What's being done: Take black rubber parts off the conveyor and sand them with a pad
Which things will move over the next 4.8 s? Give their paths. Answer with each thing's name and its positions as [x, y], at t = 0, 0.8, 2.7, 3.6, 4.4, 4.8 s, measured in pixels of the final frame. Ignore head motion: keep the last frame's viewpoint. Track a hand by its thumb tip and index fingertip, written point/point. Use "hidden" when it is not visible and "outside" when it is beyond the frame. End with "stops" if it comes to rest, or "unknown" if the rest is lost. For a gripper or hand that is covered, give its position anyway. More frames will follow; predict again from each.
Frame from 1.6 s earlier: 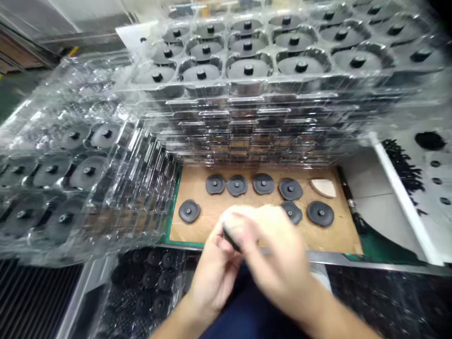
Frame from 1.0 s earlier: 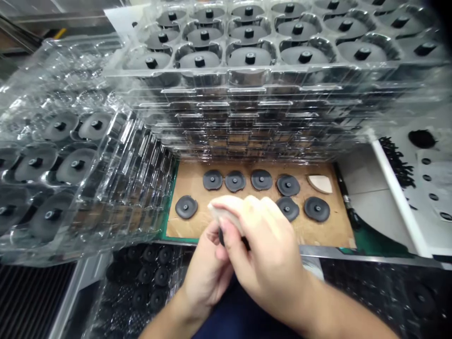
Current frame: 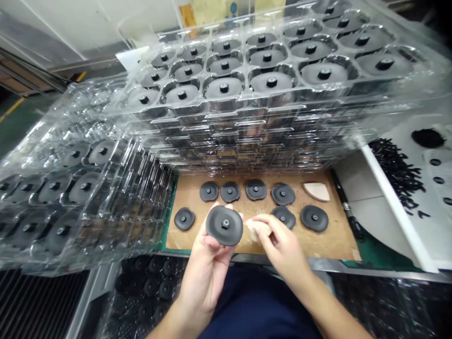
black rubber disc part: [225, 225] [212, 253] hidden [202, 246] [216, 232] [230, 252]
white wedge-shaped sanding pad: [256, 229] [211, 271] [215, 233] [199, 230] [256, 236] [223, 228]
left hand: [213, 227]/[209, 201] [211, 259]/[221, 222] unknown
right hand: [256, 227]/[250, 223] [222, 267]/[204, 260] [249, 254]/[223, 247] [226, 248]/[205, 234] [253, 235]/[245, 232] [247, 241]/[230, 225]

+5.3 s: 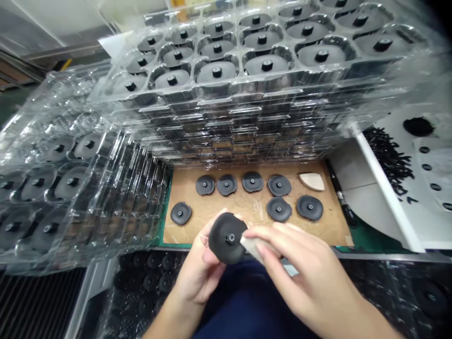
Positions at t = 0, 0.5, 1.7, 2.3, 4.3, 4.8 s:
black rubber disc part: [229, 237] hidden [214, 243] [242, 274] hidden hidden
white wedge-shaped sanding pad: [252, 247] hidden [229, 212] stops
black rubber disc part: hidden hidden hidden hidden [367, 191] [211, 230]
right hand: [255, 248]/[237, 241] [216, 232]/[198, 239] [234, 243]/[227, 233] [252, 287]/[252, 283] [328, 204]/[332, 146] [224, 240]/[231, 203]

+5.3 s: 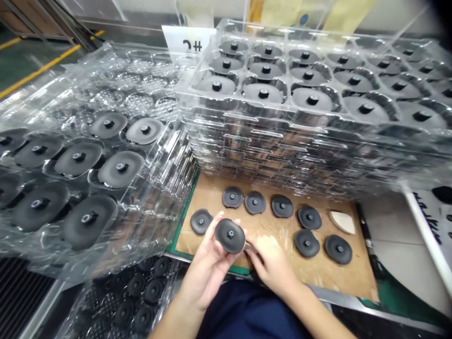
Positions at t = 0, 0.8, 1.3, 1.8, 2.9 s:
white wedge-shaped sanding pad: [264, 238] [278, 253] [322, 277] [268, 250] [286, 248]
black rubber disc part: [230, 235] [283, 273] [293, 266] [256, 239] [261, 254]
left hand: [221, 239]/[223, 215] [297, 279]/[279, 236] [293, 272]/[279, 227] [251, 245]/[242, 215] [273, 271]/[251, 229]
right hand: [250, 247]/[245, 242] [301, 277]/[282, 256] [338, 284]/[324, 263] [265, 254]/[267, 241] [287, 280]/[275, 265]

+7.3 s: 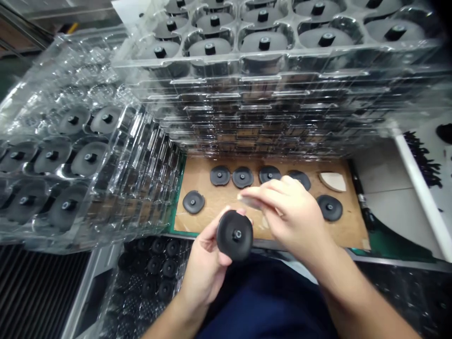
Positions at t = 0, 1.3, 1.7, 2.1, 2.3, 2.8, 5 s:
white wedge-shaped sanding pad: [252, 202] [242, 232] [265, 228] [237, 225] [245, 221] [261, 215] hidden
black rubber disc part: [235, 235] [252, 246] [235, 238] [226, 245] [223, 254] [224, 225] [213, 233]
left hand: [231, 254]/[226, 208] [247, 249]/[252, 214] [220, 249]/[236, 212] [229, 255]/[232, 219] [212, 252]/[229, 213] [220, 235]/[225, 202] [236, 256]/[183, 200]
right hand: [251, 209]/[236, 209] [281, 226]/[254, 236] [270, 220]/[262, 215] [234, 227]/[215, 229] [229, 228]/[206, 234] [258, 219]/[248, 211] unknown

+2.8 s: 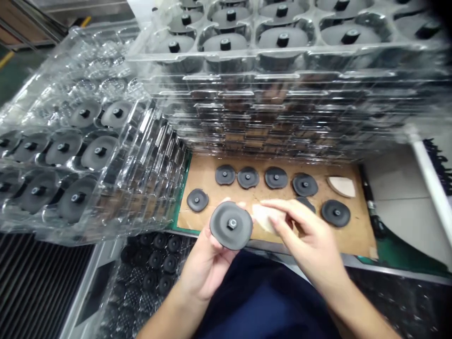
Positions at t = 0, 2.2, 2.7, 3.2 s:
white wedge-shaped sanding pad: [267, 217] hidden [247, 212] [247, 212]
black rubber disc part: [231, 225] [219, 233] [249, 246] [179, 278]
left hand: [227, 236]/[231, 202] [242, 257]/[192, 198] [267, 276]/[240, 206] [173, 282]/[176, 277]

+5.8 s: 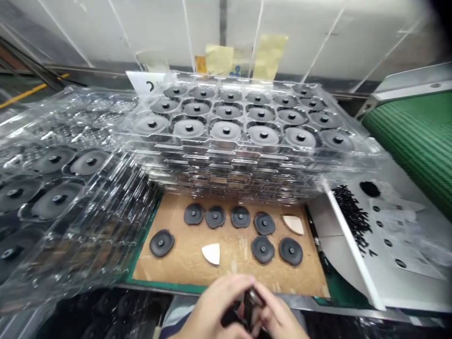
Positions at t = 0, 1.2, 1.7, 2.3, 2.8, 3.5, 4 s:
white wedge-shaped sanding pad: [212, 253] [186, 261] [229, 309] [238, 284] [218, 261] [207, 247] [197, 264]
black rubber disc part: [247, 309] [198, 286] [217, 280] [219, 275] [180, 256] [167, 259] [181, 266]
left hand: [248, 334]/[249, 277] [197, 278]/[204, 248] [229, 294]/[223, 248] [224, 289]/[216, 244] [169, 265]/[176, 236] [165, 268]/[166, 244] [180, 284]/[177, 247]
right hand: [250, 294]/[234, 272] [190, 281]/[178, 269] [239, 296]/[222, 288] [245, 284]/[232, 272] [217, 267]/[217, 252] [203, 248]/[200, 238] [195, 274]/[187, 272]

